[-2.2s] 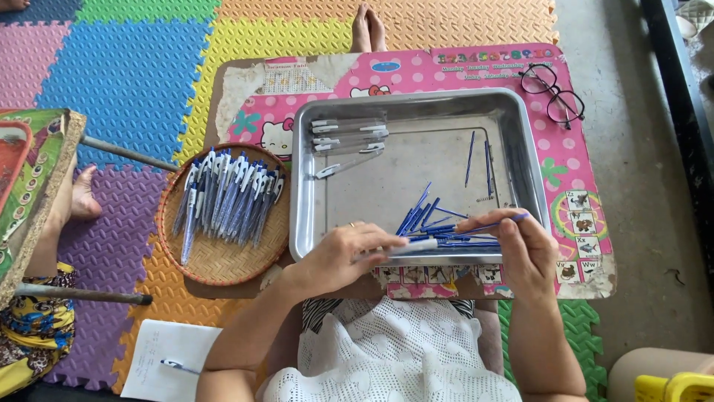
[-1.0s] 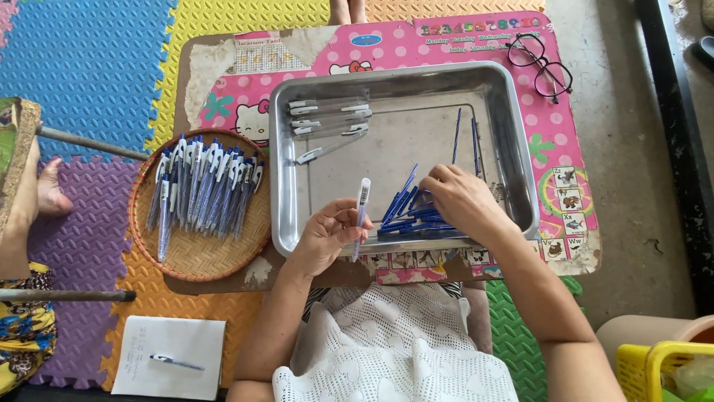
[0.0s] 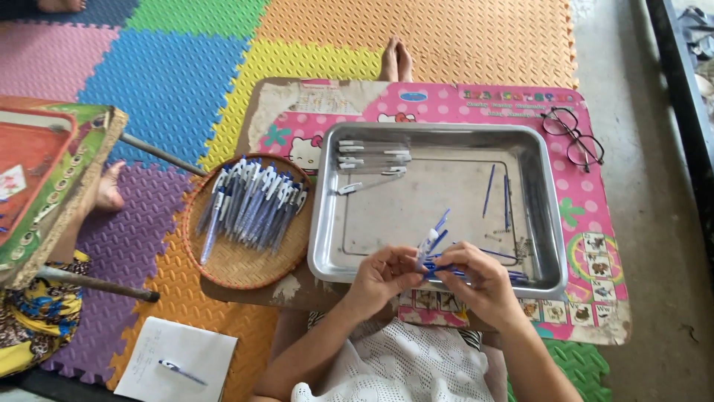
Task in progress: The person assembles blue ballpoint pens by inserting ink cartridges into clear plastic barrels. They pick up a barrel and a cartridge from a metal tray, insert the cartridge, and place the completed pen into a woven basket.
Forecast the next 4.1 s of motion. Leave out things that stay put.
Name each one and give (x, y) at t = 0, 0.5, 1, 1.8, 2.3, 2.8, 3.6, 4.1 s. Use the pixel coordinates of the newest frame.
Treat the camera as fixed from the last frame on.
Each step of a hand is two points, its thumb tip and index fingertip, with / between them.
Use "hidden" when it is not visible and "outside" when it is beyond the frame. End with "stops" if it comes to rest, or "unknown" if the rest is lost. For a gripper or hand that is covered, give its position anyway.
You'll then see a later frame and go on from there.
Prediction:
clear pen barrel with white clip: (425, 248) (429, 261) (425, 266) (438, 270) (450, 259) (443, 238) (443, 248) (424, 272)
blue pen plunger: (444, 267) (444, 264) (474, 240) (469, 245) (471, 237) (460, 221) hidden hidden
left hand: (422, 280)/(421, 253) (420, 286)/(422, 264) (421, 285)/(421, 263) (433, 294)/(439, 261) (442, 291)/(452, 269) (434, 259)/(440, 249) (431, 269)/(437, 239) (413, 287)/(422, 262)
right hand: (441, 275)/(437, 265) (448, 272)/(449, 253) (495, 242)/(490, 228) (471, 252)/(461, 237) (452, 269)/(455, 215) (427, 242)/(422, 227) (467, 228)/(432, 246) (421, 281)/(410, 264)

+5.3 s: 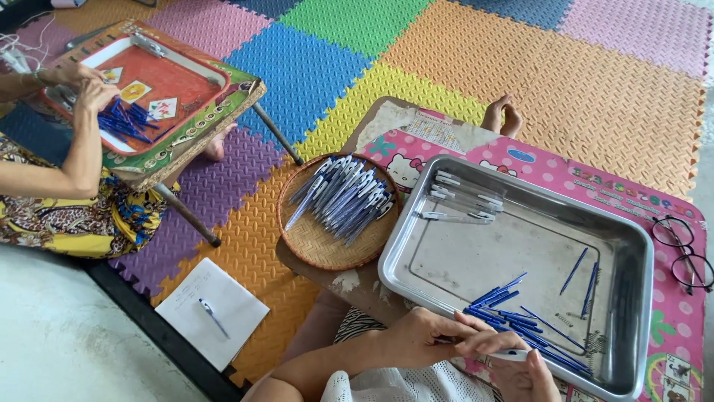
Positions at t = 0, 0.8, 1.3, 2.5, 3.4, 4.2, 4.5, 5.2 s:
clear pen barrel with white clip: (496, 352) (386, 246) (309, 199) (310, 206) stops
thin blue ink cartridge: hidden (502, 287) (502, 287) (502, 287) (553, 290) (689, 401) (681, 401) (677, 400)
left hand: (464, 351)/(481, 332) (390, 246)/(395, 230) (312, 202)/(305, 192) (490, 306)/(490, 287) (549, 300)/(545, 297) (508, 311)/(510, 304) (505, 313)/(510, 305) (559, 323)/(551, 314)
right hand: (522, 343)/(479, 351) (553, 322)/(558, 294) (555, 323)/(550, 306) (625, 369)/(621, 356) (534, 329)/(560, 320) outside outside outside

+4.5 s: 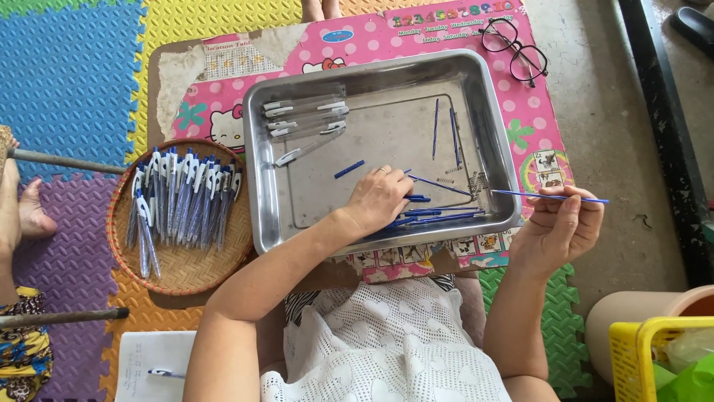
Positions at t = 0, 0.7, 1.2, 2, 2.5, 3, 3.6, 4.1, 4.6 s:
clear pen barrel with white clip: (303, 150) (303, 150) (303, 150) (303, 150) (299, 149) (340, 203) (375, 251) (336, 229) (319, 219)
thin blue ink cartridge: (551, 197) (548, 198) (498, 219) (435, 222) (455, 206) (449, 214) (455, 235) hidden hidden
blue pen plunger: (349, 169) (349, 169) (349, 169) (349, 169) (349, 169) (349, 169) (349, 169) (349, 169) (346, 191)
small metal spring: (445, 181) (447, 180) (416, 215) (410, 227) (408, 219) (406, 213) hidden hidden hidden
left hand: (405, 202)/(405, 193) (452, 179)/(442, 175) (405, 223)/(408, 212) (413, 239)/(413, 225) (305, 158)/(310, 145) (342, 204)/(344, 196) (361, 256)/(369, 245) (350, 243)/(356, 233) (326, 227)/(335, 208)
right hand: (577, 201)/(568, 192) (575, 202)/(567, 193) (512, 223)/(513, 213) (442, 223)/(434, 217) (476, 210)/(468, 201) (463, 217)/(460, 210) (449, 238)/(448, 233) (395, 209)/(383, 195) (363, 195)/(348, 185)

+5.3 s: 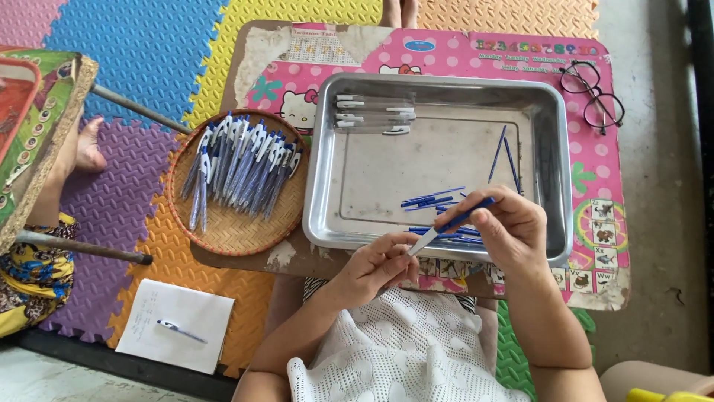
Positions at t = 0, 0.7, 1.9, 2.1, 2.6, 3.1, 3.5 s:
clear pen barrel with white clip: (413, 250) (438, 257) (440, 241) (440, 257) (436, 278) (271, 188) (200, 180)
blue pen plunger: (465, 214) (472, 222) (459, 221) (465, 246) hidden hidden hidden
left hand: (403, 262)/(422, 239) (423, 276)/(449, 256) (424, 261)/(437, 238) (424, 263)/(436, 257) (425, 289)/(445, 270) (297, 198)/(285, 171) (214, 190)/(200, 170)
right hand: (475, 212)/(460, 207) (490, 220)/(477, 208) (414, 247)/(419, 234) (488, 262)/(433, 261) (471, 267)/(433, 284) (460, 226)/(467, 181) (476, 214)/(476, 188)

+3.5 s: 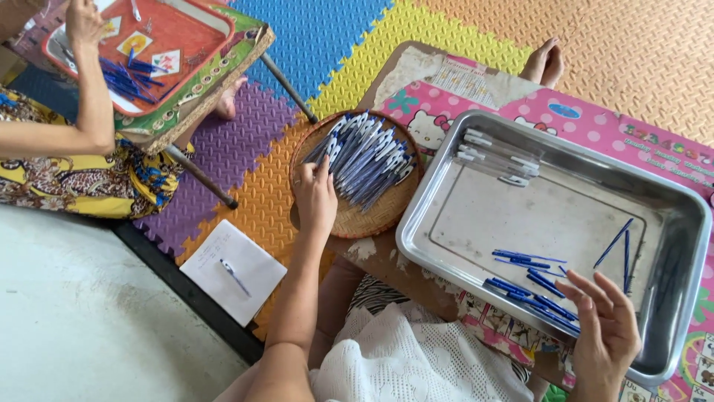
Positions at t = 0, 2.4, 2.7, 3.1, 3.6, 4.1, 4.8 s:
clear pen barrel with white clip: (328, 163) (316, 182) stops
thin blue ink cartridge: (612, 243) (612, 243) (612, 243) (595, 242) (645, 294) outside outside
left hand: (330, 175)/(327, 154) (394, 333)/(424, 310) (492, 261)/(510, 250) (480, 285)/(489, 278) (480, 289)/(488, 280) (592, 286)/(593, 282) (588, 286)/(595, 285)

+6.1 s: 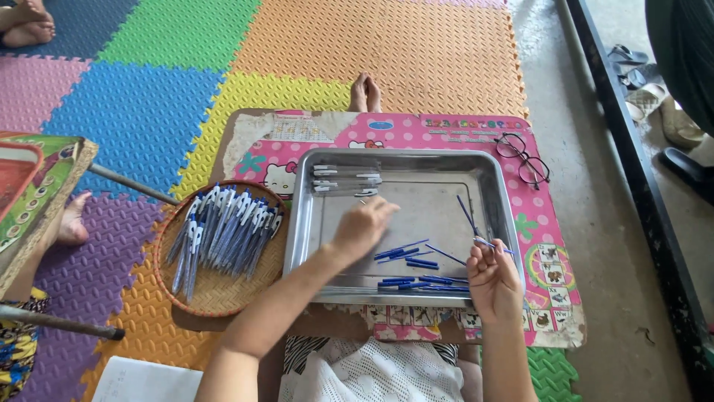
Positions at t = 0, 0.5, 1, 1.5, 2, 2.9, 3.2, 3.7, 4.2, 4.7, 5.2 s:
clear pen barrel with white clip: (354, 193) (361, 192) (396, 224) (392, 233) (392, 235) (382, 293) (370, 285) stops
thin blue ink cartridge: (491, 246) (488, 251) (472, 236) (464, 246) (472, 249) hidden hidden hidden hidden hidden hidden
small metal spring: (456, 261) (466, 244) (435, 226) (427, 237) (434, 239) hidden hidden hidden hidden hidden hidden
left hand: (385, 220)/(400, 211) (347, 200)/(364, 190) (381, 226)/(395, 220) (377, 241)/(393, 222) (369, 239)/(391, 224) (379, 300)/(393, 283) (370, 285)/(381, 268) stops
right hand: (497, 251)/(493, 244) (495, 251)/(489, 244) (475, 242)/(469, 230) (463, 246)/(455, 240) (471, 250)/(463, 242) (402, 282)/(394, 257) (437, 276)/(436, 260) (448, 275)/(446, 272) (459, 260)/(455, 254) (450, 257)/(441, 252) (433, 272)/(438, 271)

